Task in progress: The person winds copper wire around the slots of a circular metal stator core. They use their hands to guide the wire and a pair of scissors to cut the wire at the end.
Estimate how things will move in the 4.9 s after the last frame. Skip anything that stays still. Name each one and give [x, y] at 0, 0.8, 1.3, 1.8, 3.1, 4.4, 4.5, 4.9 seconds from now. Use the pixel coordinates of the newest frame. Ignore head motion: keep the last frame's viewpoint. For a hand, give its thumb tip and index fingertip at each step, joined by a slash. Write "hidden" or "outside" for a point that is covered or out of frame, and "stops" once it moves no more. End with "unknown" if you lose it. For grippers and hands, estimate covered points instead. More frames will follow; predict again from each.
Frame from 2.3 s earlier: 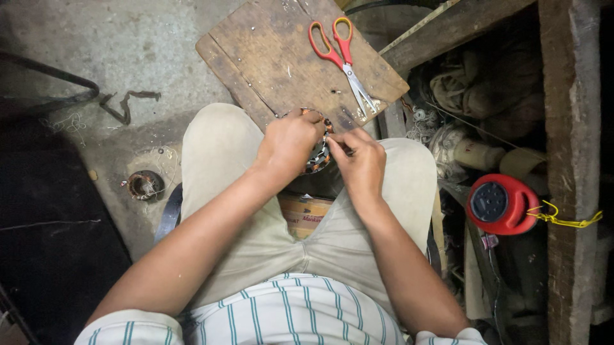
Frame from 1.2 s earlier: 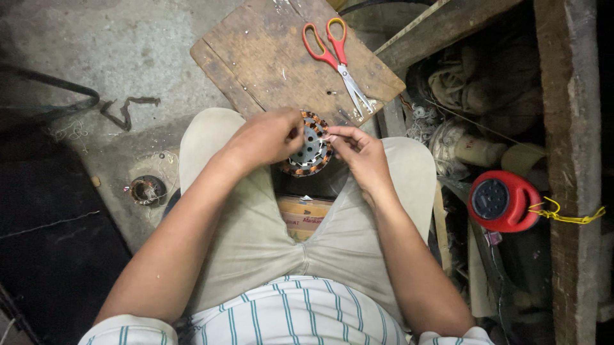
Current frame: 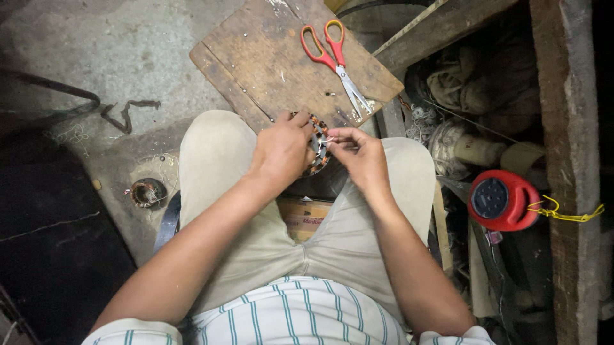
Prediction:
left hand: [306, 151]/[305, 138] [293, 156]/[287, 112] [303, 145]/[302, 133] [298, 135]/[293, 135] [271, 126]/[267, 123] unknown
right hand: [329, 144]/[329, 133] [331, 139]/[332, 135] [330, 141]/[332, 135] [330, 145]/[332, 139] [346, 137]/[361, 113] [346, 127]/[350, 106] [345, 129]/[348, 115] [354, 115]/[369, 94]

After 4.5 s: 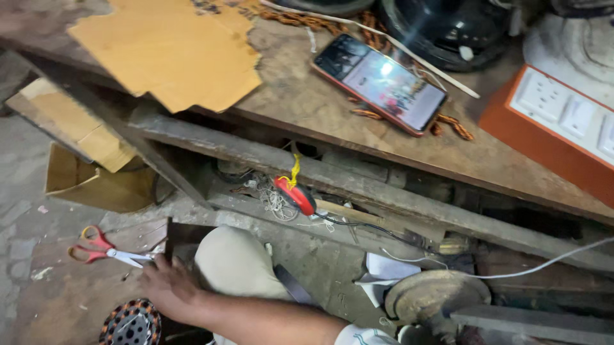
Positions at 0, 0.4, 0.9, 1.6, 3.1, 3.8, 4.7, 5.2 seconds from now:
red-handled scissors: [111, 253] [111, 253] [114, 260] [153, 244] [164, 269] [143, 274] outside [168, 343]
right hand: [152, 291]/[147, 280] [132, 287]/[127, 265] [148, 276]/[148, 266] [178, 256]/[180, 247] [174, 279]/[166, 260] [157, 287]/[153, 274] outside outside

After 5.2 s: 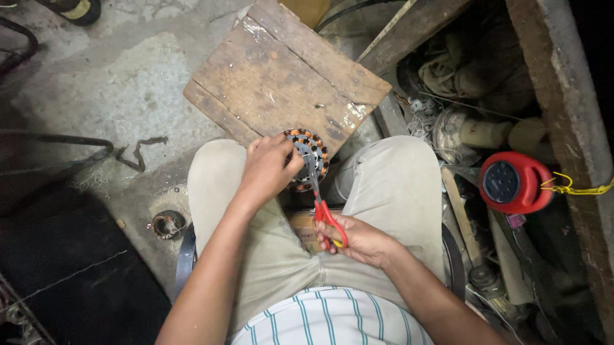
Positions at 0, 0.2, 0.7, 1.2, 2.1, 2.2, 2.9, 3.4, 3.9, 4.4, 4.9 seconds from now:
red-handled scissors: [318, 196] [316, 190] [315, 178] [313, 182] [309, 184] [309, 184] [308, 183] [311, 181] [348, 106] [312, 81] [312, 81]
short piece of white string: hidden hidden hidden hidden hidden hidden hidden hidden [302, 133] [302, 127] [319, 135]
left hand: [300, 156]/[291, 158] [300, 158]/[292, 159] [299, 158]/[293, 161] [302, 153]/[294, 160] [302, 163]/[296, 168] [303, 162]/[297, 168] [305, 165]/[298, 169] [291, 148]/[292, 158] [298, 144]/[304, 148] [300, 144]/[307, 138] [311, 145]/[312, 138]
right hand: [319, 223]/[318, 228] [316, 216]/[314, 219] [327, 199]/[314, 212] [333, 203]/[310, 217] [335, 202]/[311, 218] [335, 202]/[312, 218] [332, 199]/[311, 217] [324, 205]/[315, 215] [356, 146]/[367, 128] [327, 128]/[325, 118] [322, 143]/[319, 121]

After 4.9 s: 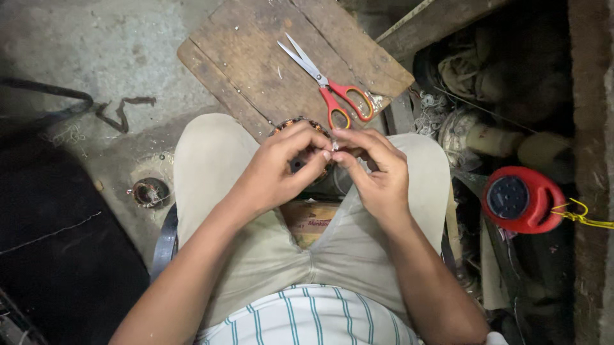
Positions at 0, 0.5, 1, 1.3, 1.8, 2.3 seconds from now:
short piece of white string: [334, 147] [340, 148] [342, 154] [344, 141] [340, 137] [339, 134]
right hand: [334, 155]/[337, 131] [341, 154]/[346, 146] [335, 159]/[350, 156] [345, 164]/[364, 159] [342, 142]/[356, 137] [335, 146]/[352, 132]

